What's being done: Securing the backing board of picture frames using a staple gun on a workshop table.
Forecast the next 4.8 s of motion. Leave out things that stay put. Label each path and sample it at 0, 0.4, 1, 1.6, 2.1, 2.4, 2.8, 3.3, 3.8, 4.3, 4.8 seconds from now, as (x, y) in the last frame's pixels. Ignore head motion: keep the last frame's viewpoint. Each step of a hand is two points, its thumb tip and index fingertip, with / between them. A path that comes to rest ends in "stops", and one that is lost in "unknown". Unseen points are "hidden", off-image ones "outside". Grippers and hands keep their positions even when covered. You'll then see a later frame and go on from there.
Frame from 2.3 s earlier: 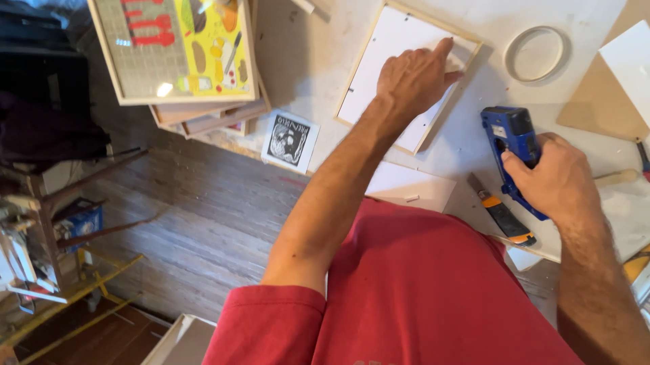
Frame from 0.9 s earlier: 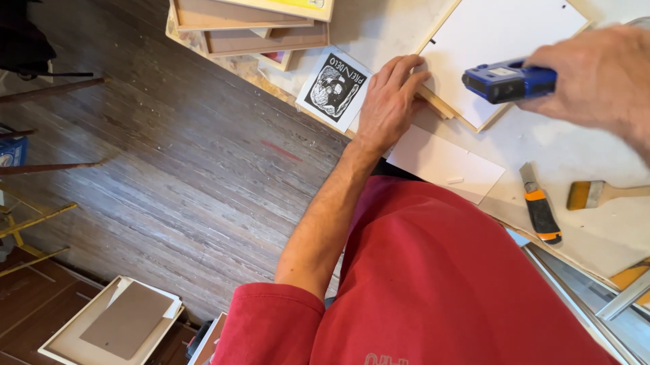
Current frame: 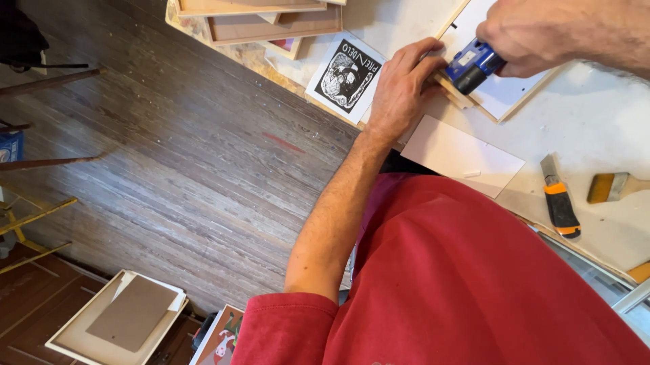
blue staple gun: (473, 66) (470, 70) (539, 35) (554, 89) (517, 91) (516, 92) (514, 96) (635, 48) outside outside (643, 121)
wooden frame with rainbow print: (503, 56) (501, 56) (500, 49) (515, 45) (498, 44) (497, 43) (496, 38) (510, 42) (532, 27) stops
small wooden block: (453, 93) (449, 92) (462, 92) (469, 96) (478, 103) (481, 108) (478, 109) (489, 109) (482, 50) outside outside
left hand: (447, 87)/(442, 63) (447, 85)/(444, 63) (452, 81)/(450, 71) (444, 74)/(458, 64) (463, 90)/(467, 86) (473, 95)/(479, 86) (475, 95)/(474, 92) (467, 98)/(487, 93) (454, 55)/(473, 52) outside (481, 1)/outside
right hand: (500, 67)/(507, 48) (499, 80)/(503, 52) (563, 55)/(554, 22) (566, 99)/(571, 78) (543, 95)/(540, 73) (539, 97)/(540, 72) (535, 101)/(552, 81) (614, 68)/(637, 48) (619, 132)/(631, 139) (607, 141)/(626, 134) unknown

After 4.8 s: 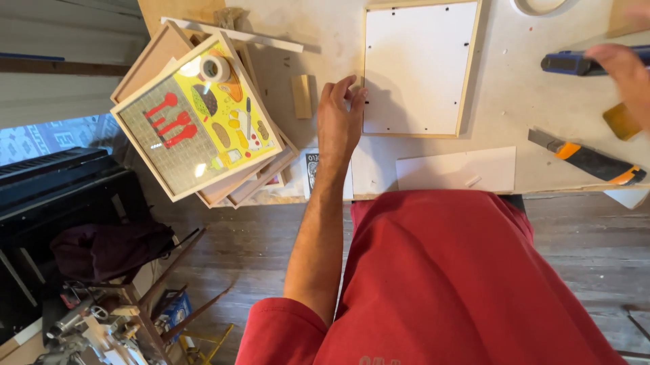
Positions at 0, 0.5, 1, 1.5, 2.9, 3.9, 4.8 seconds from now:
wooden frame with rainbow print: (418, 69) (422, 67) (429, 71) (427, 79) (434, 89) (440, 96) (436, 92)
left hand: (361, 91)/(354, 78) (365, 76)/(362, 64) (365, 104)/(356, 80) (368, 111)/(364, 91) (379, 128)/(374, 99) (354, 111)/(369, 95) (344, 117)/(362, 92)

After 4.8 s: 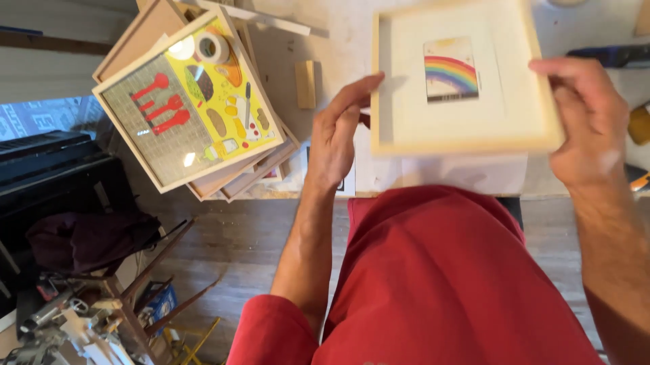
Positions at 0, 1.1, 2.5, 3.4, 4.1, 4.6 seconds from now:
wooden frame with rainbow print: (459, 75) (456, 62) (442, 78) (442, 77) (433, 68) (464, 49)
left hand: (358, 99)/(380, 71) (385, 105)/(384, 77) (380, 55)/(388, 45) (385, 62)/(387, 46) (366, 51)/(371, 39) (397, 130)/(402, 113)
right hand: (550, 96)/(536, 63) (523, 86)/(530, 54) (510, 35)/(506, 22) (505, 31)/(502, 24) (498, 112)/(489, 108) (517, 109)/(505, 95)

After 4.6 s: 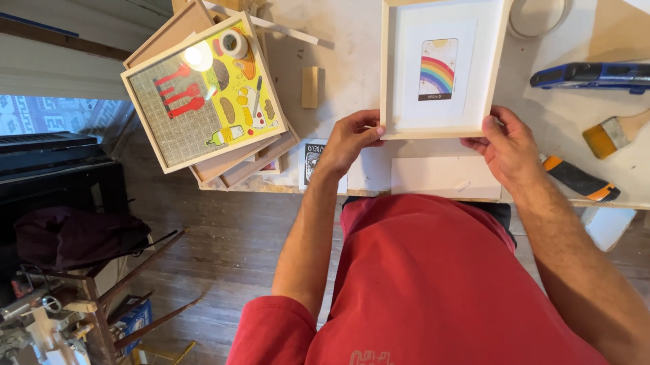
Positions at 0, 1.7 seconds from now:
wooden frame with rainbow print: (441, 67) outside
left hand: (383, 130)/(389, 117) (437, 168)/(406, 150)
right hand: (485, 119)/(477, 111) outside

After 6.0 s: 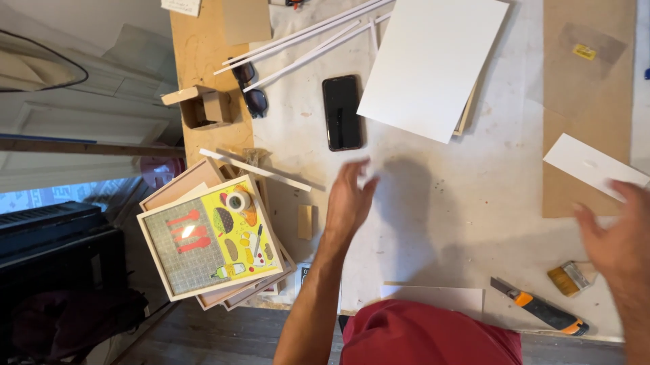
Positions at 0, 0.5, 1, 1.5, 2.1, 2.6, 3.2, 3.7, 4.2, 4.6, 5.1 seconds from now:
large white board: (435, 61) (441, 54) (422, 202) (309, 188) (246, 204) (269, 216) (282, 224) (287, 241) (319, 234) (315, 240) (295, 252)
wooden frame with white backing: (464, 114) (464, 114) (464, 114) (464, 114) (423, 185) (409, 216) stops
orange and black utility knife: (542, 308) (542, 308) (542, 308) (542, 308) (542, 308) (542, 308) (542, 308) (542, 308) (543, 316) outside outside
wooden-handled paintbrush: (574, 276) (574, 276) (574, 276) (574, 276) (574, 276) (574, 276) (574, 276) (574, 276) (574, 276) (574, 276) (588, 263)
left hand: (375, 177)/(367, 159) (377, 89)/(373, 80) (369, 226)/(368, 210) (283, 253)/(282, 251) (238, 271)/(238, 263) (250, 279)/(251, 269) (257, 285)/(259, 273) (266, 295)/(262, 290) (288, 288)/(285, 279) (287, 292)/(284, 284) (273, 305)/(269, 296)
right hand: (559, 202)/(590, 179) (471, 106)/(478, 93) (472, 231)/(471, 216) (457, 179)/(460, 166) (416, 218)/(416, 213) (424, 300)/(424, 281) (449, 303)/(451, 291) (605, 284)/(624, 275) (552, 317)/(560, 300) (649, 305)/outside (618, 270)/(621, 253)

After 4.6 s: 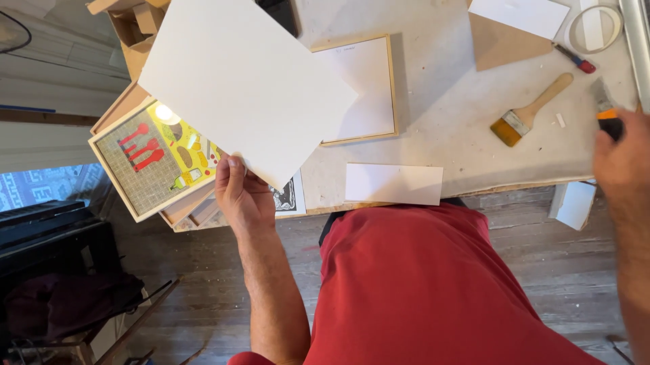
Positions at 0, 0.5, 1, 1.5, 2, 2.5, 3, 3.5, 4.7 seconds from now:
large white board: (245, 86) (232, 105) (226, 101) (231, 112) (227, 112) (229, 90) (224, 101) (220, 123) (538, 60)
white rectangular card strip: (394, 184) (394, 184) (394, 184) (417, 163) (453, 107) (469, 104) (387, 194) (348, 220) (381, 164)
orange and black utility knife: (608, 120) (596, 155) (596, 155) (596, 155) hidden hidden hidden hidden hidden
wooden-handled paintbrush: (520, 120) (537, 122) (578, 81) (578, 81) (578, 81) (578, 81) hidden hidden hidden
left hand: (234, 160)/(231, 153) (224, 178)/(220, 171) (222, 173)/(216, 166) (224, 181)/(221, 173) (219, 181)/(215, 175) (213, 158)/(210, 152) (205, 165)/(205, 160) (203, 187)/(202, 178) (293, 196)/(282, 182)
right hand: (592, 137)/(612, 114) (565, 120)/(565, 101) (526, 137)/(544, 111) (458, 170)/(454, 164) (509, 116)/(485, 115) (506, 133)/(497, 128) (448, 197)/(416, 194) (391, 202)/(367, 200) (593, 65)/(574, 58)

